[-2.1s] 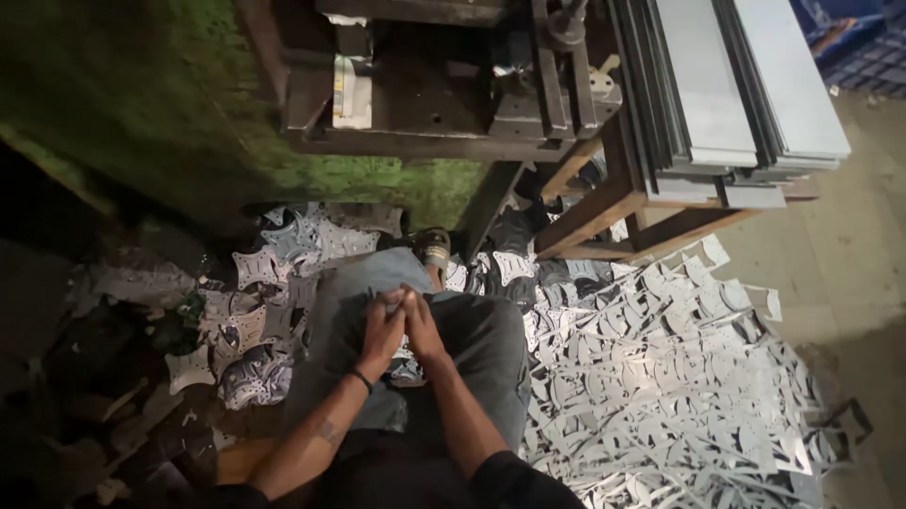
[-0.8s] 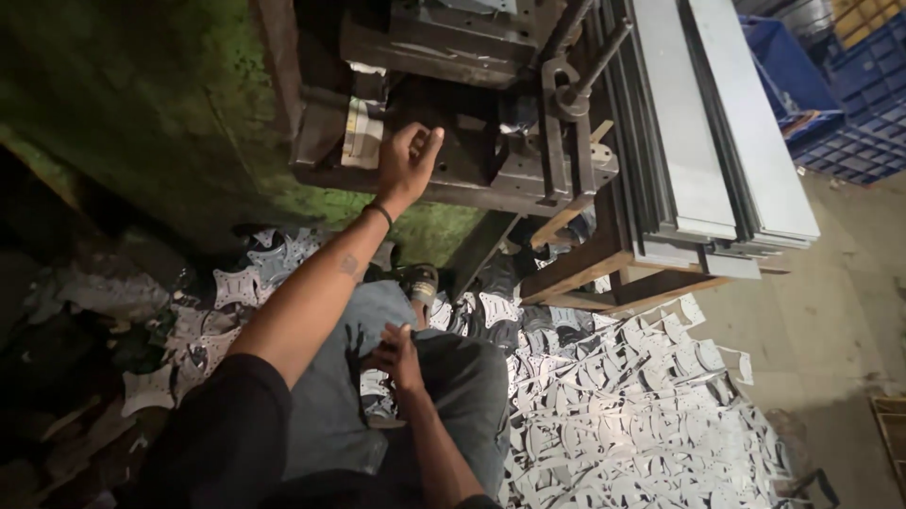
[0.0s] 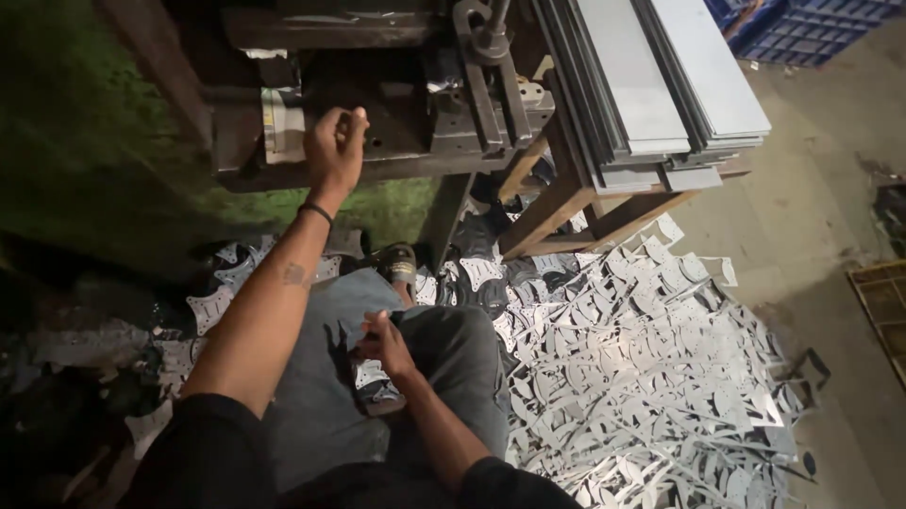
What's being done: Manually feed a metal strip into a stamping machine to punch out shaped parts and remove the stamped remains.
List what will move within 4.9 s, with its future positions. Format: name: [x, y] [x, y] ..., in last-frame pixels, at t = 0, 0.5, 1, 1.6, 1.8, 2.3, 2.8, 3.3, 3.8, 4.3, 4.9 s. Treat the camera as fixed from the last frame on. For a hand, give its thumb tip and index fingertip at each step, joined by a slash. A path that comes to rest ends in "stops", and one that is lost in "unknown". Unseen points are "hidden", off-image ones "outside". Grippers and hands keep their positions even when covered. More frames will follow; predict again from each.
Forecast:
punched metal strip: hidden hidden [377, 10] [373, 29] [380, 31] [374, 18] [372, 21] [374, 39] [364, 51] stops
left hand: [363, 109]/[363, 129] [364, 101]/[369, 124] [373, 15]/[399, 67] [368, 26]/[383, 50] [372, 22]/[386, 58] [366, 25]/[381, 53] [366, 16]/[385, 49] [367, 54]/[386, 80] [365, 92]/[383, 115] stops
right hand: [386, 313]/[367, 314] [390, 316]/[372, 318] [391, 317]/[371, 320] [390, 313]/[369, 318] [392, 312]/[371, 317] [392, 313]/[371, 318] [390, 309]/[369, 313] [388, 298]/[369, 304] [376, 287]/[355, 294] stops

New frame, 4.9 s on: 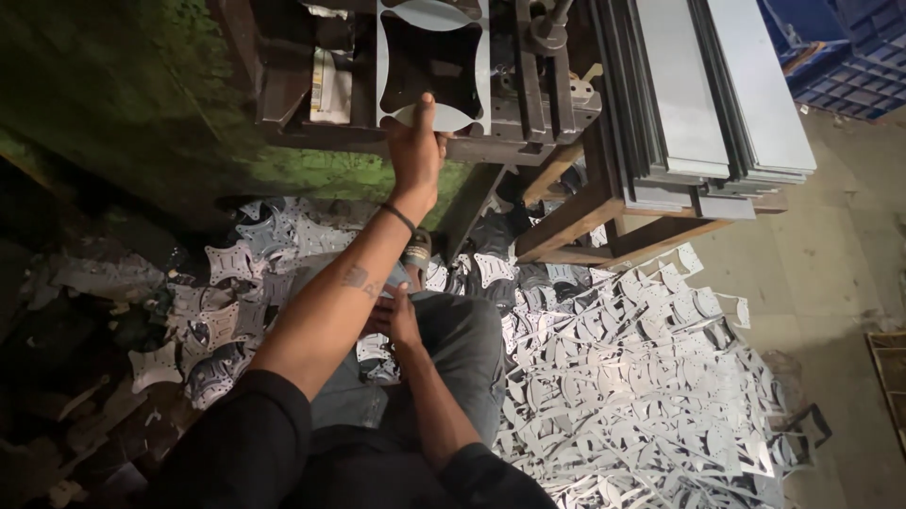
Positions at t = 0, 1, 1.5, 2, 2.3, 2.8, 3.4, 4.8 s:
punched metal strip: [433, 59] [455, 69] [416, 123] [445, 73] [432, 130] [438, 134] [435, 133] [437, 165]
left hand: [430, 94]/[440, 121] [455, 74]/[473, 103] [416, 212]/[436, 229] [447, 136]/[470, 164] [428, 224]/[442, 243] [435, 227]/[450, 260] [434, 228]/[448, 261] [451, 304]/[441, 275]
right hand: [405, 284]/[380, 285] [408, 292]/[385, 294] [393, 317]/[386, 301] [386, 309]/[385, 302] [399, 304]/[385, 296] [403, 296]/[386, 298] stops

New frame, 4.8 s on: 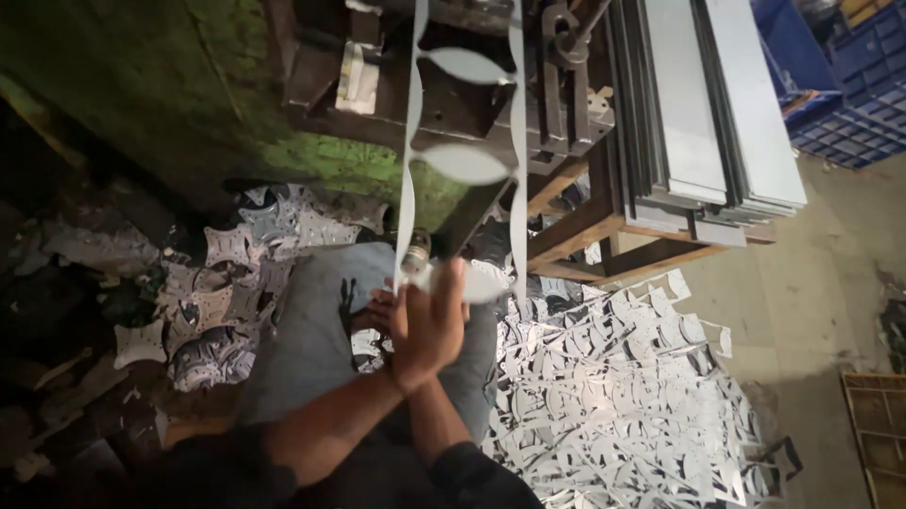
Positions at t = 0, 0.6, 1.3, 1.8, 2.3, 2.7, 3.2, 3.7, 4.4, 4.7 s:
punched metal strip: [463, 158] [454, 163] [462, 164] [457, 166] [455, 165] [455, 167] [455, 168] [460, 165] [463, 156] [439, 153]
left hand: [461, 292]/[458, 261] [445, 320]/[453, 351] [453, 328]/[457, 343] [449, 323]/[456, 350] [444, 319]/[451, 352] [446, 322]/[454, 352] [444, 321]/[446, 322] [445, 318]/[450, 344] [447, 315]/[449, 303] [414, 370]/[435, 393]
right hand: [403, 290]/[386, 286] [449, 345]/[388, 287] [446, 335]/[387, 289] [456, 349]/[389, 286] [455, 352]/[389, 290] [449, 359]/[389, 293] [445, 338]/[396, 291] [542, 271]/[489, 240] [522, 195]/[513, 157] [482, 286]/[477, 259]

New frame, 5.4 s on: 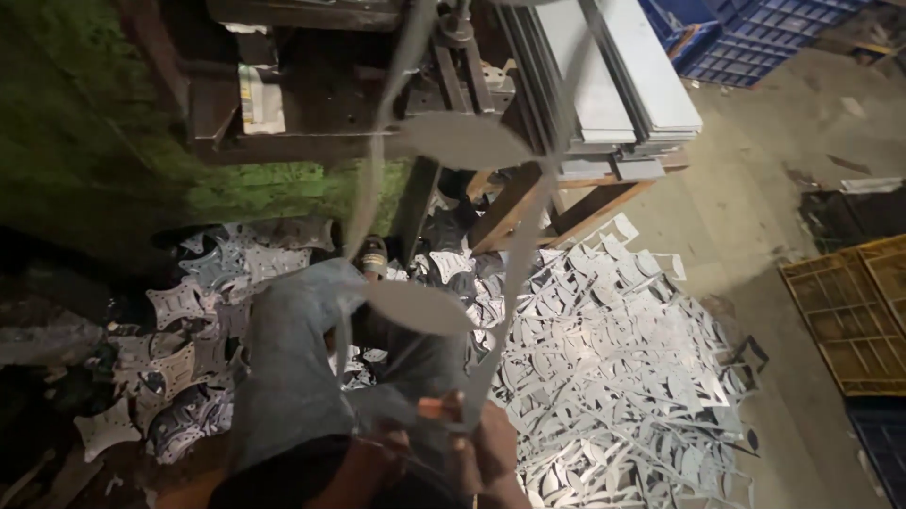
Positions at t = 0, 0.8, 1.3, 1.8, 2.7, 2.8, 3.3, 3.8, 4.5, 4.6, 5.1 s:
punched metal strip: [464, 144] [756, 338] [587, 402] hidden hidden hidden hidden hidden hidden hidden hidden
left hand: [404, 447]/[403, 447] [406, 431]/[415, 438] [396, 408]/[406, 417] [362, 386]/[363, 393] [291, 379]/[285, 392] [296, 368]/[293, 388] [301, 356]/[315, 351] [350, 353]/[358, 357] [372, 358]/[378, 351] stops
right hand: [460, 424]/[460, 390] [678, 453]/[709, 421] [535, 405]/[531, 401] [426, 429]/[424, 424] [401, 399]/[396, 408] [404, 386]/[403, 389] [319, 335]/[315, 344] [346, 350]/[330, 345] [346, 356]/[325, 360] stops

